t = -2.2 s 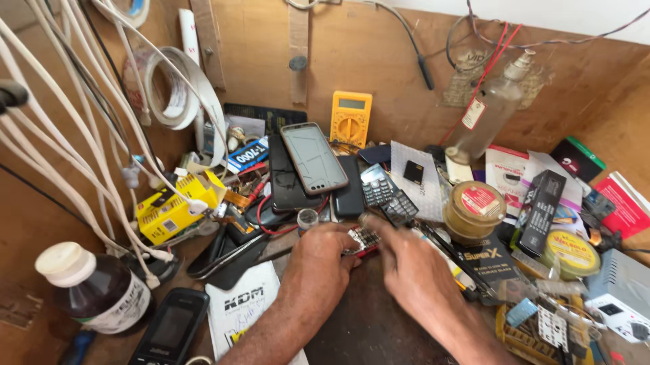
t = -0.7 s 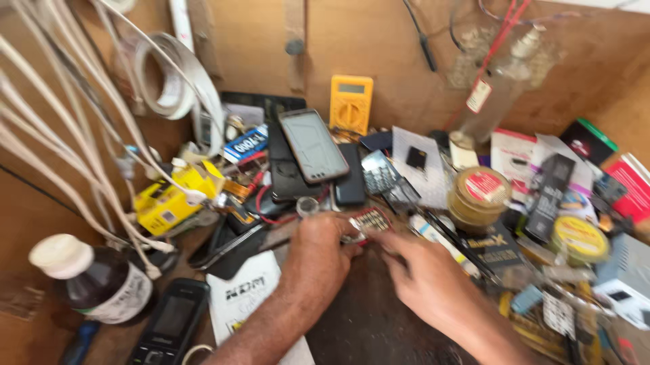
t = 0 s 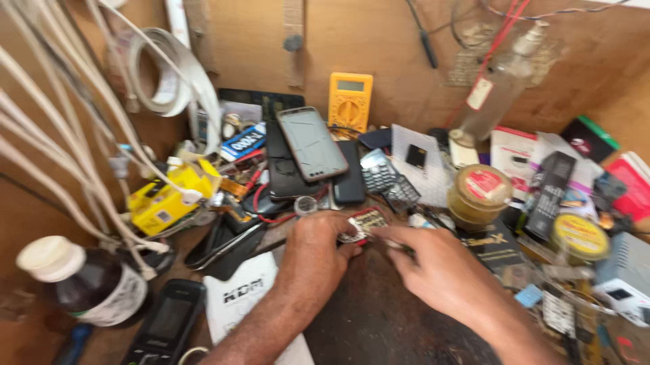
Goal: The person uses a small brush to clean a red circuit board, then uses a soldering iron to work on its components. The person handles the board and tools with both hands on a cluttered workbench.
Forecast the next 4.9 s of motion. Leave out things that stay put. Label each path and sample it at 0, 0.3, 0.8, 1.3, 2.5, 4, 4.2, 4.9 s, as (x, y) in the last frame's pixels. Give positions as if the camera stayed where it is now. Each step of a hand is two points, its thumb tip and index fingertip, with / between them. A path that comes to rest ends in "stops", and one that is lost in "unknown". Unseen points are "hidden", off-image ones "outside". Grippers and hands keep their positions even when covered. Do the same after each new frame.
red phone with exposed circuit board: (364, 225) (365, 227) (356, 230) (365, 225) (356, 231) (351, 225) (356, 224) (370, 224)
white and green toothbrush: (398, 246) (397, 244) (365, 218) (396, 254) (395, 215) (380, 198) (381, 190) (397, 192)
left hand: (357, 251)/(355, 228) (359, 251)/(356, 232) (355, 252)/(354, 232) (358, 252)/(356, 231) (358, 251)/(344, 200) (354, 245)/(342, 217) (365, 243)/(346, 218) (360, 227)/(347, 222)
right hand: (388, 253)/(375, 231) (386, 245)/(372, 226) (387, 244)/(370, 216) (393, 261)/(374, 226) (376, 235)/(381, 234) (370, 206)/(369, 234) (386, 196)/(377, 230) (403, 207)/(401, 221)

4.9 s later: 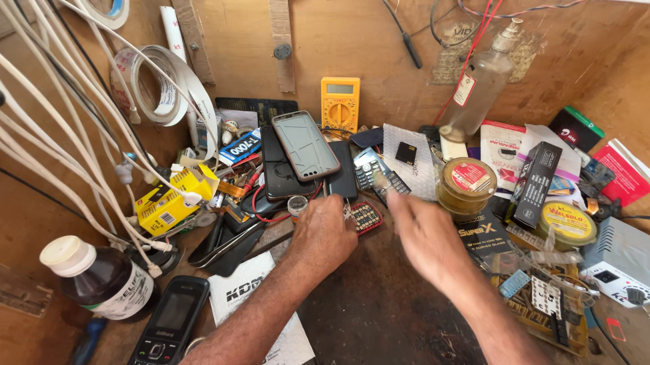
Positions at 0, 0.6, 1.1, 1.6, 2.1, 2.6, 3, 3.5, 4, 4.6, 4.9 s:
white and green toothbrush: (384, 186) hidden hidden hidden (396, 214) (375, 215) (361, 216) (374, 215) (388, 234) (371, 200) (442, 218)
right hand: (390, 199)/(390, 213) (385, 253)/(365, 224) (386, 245)/(370, 224) (384, 247)/(364, 227) (404, 224)/(403, 197) (392, 247)/(376, 224) (376, 231)/(359, 211) (378, 224)/(361, 203) (385, 239)/(365, 217) (399, 227)/(386, 197) (442, 225)/(451, 213)

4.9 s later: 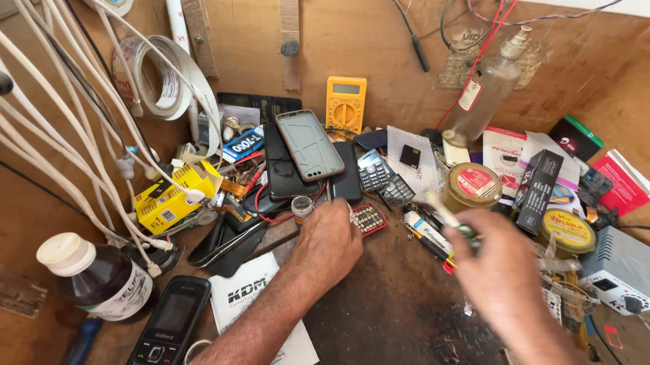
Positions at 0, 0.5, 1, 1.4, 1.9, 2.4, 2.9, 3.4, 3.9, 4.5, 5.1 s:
red phone with exposed circuit board: (366, 219) (354, 220) (361, 219) (369, 208) (339, 229) stops
white and green toothbrush: (459, 227) (402, 246) (396, 223) stops
flat white and blue blade pack: (429, 233) (429, 233) (429, 233) (429, 233) (429, 233) (429, 233) (429, 233) (429, 233) (429, 233) (429, 233) (447, 239)
left hand: (352, 223)/(343, 220) (359, 229)/(345, 214) (369, 229)/(363, 214) (392, 232)/(386, 227) (403, 252)/(402, 245) (445, 266)/(442, 261) (392, 238)/(400, 199) (233, 235)/(236, 236) (299, 231)/(304, 212) (398, 275)/(404, 267) (391, 268)/(401, 259)
right hand: (449, 231)/(458, 220) (403, 261)/(406, 244) (522, 237)/(525, 229) (532, 248)/(539, 245) (469, 245)/(475, 238) (501, 248)/(508, 244) (441, 227)/(436, 216) (395, 207)/(404, 186) (479, 234)/(484, 228) (458, 247)/(465, 244) (432, 269)/(444, 260)

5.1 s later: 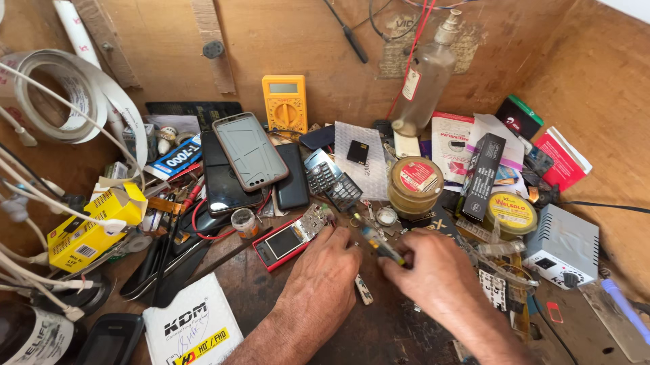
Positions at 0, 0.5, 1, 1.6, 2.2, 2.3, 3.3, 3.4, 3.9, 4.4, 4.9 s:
flat white and blue blade pack: (382, 246) (439, 219) (406, 258) (395, 253) (395, 253) (395, 253) (405, 264) (402, 259) (403, 263) (393, 272) (370, 246)
black SuperX packet: (424, 241) (424, 241) (424, 241) (424, 241) (445, 216) (445, 215) (446, 216) (444, 215) (436, 220) (443, 225) (442, 221)
left hand: (340, 276)/(351, 265) (353, 266)/(363, 252) (364, 273)/(373, 254) (358, 273)/(367, 262) (363, 273)/(373, 263) (367, 271)/(378, 262) (371, 268)/(396, 248) (377, 280)/(392, 266) (376, 271)/(393, 254) (391, 278)/(390, 253) (376, 268)/(373, 260)
right hand: (386, 269)/(399, 258) (443, 243)/(459, 241) (408, 281)/(422, 278) (426, 275)/(444, 224) (469, 236)/(469, 225) (472, 233)/(471, 223) (470, 218)/(477, 209) (467, 221)/(474, 212) (448, 239)/(451, 227) (454, 265)/(458, 239) (432, 257)/(437, 246)

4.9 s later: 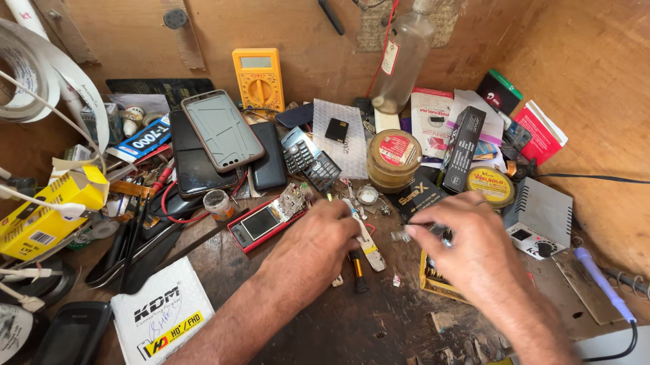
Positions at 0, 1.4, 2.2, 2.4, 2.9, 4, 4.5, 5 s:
black SuperX packet: (418, 201) (418, 201) (418, 201) (429, 187) (428, 175) (426, 183) stops
clear plastic strips: (473, 227) (473, 227) (477, 228) (481, 228) (464, 224) (454, 211) stops
left hand: (355, 248)/(352, 240) (315, 248)/(304, 253) (441, 242)/(438, 222) (455, 233)/(443, 208) (425, 202)/(426, 196) (416, 232)/(431, 214) stops
right hand: (411, 235)/(417, 224) (357, 238)/(364, 222) (503, 242)/(510, 237) (487, 244)/(499, 230) (468, 241)/(482, 225) (448, 231)/(456, 231) (455, 229)/(462, 229) (459, 232)/(459, 227)

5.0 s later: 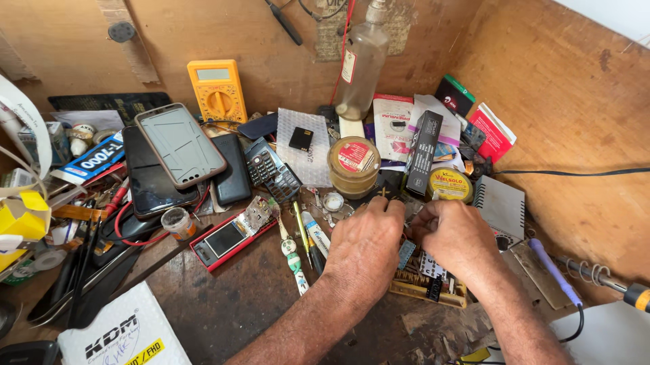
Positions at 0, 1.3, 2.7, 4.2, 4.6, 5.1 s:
red phone with exposed circuit board: (234, 234) (249, 226) stops
black SuperX packet: (386, 189) (371, 212) stops
clear plastic strips: (413, 215) (424, 226) stops
left hand: (381, 238)/(391, 221) (236, 255)/(222, 229) (237, 263)/(237, 222) (236, 261)/(231, 236) (235, 261)/(230, 239) (237, 259)/(232, 233)
right hand: (422, 232)/(421, 227) (281, 243)/(276, 245) (274, 234)/(272, 223) (259, 246)/(257, 236) stops

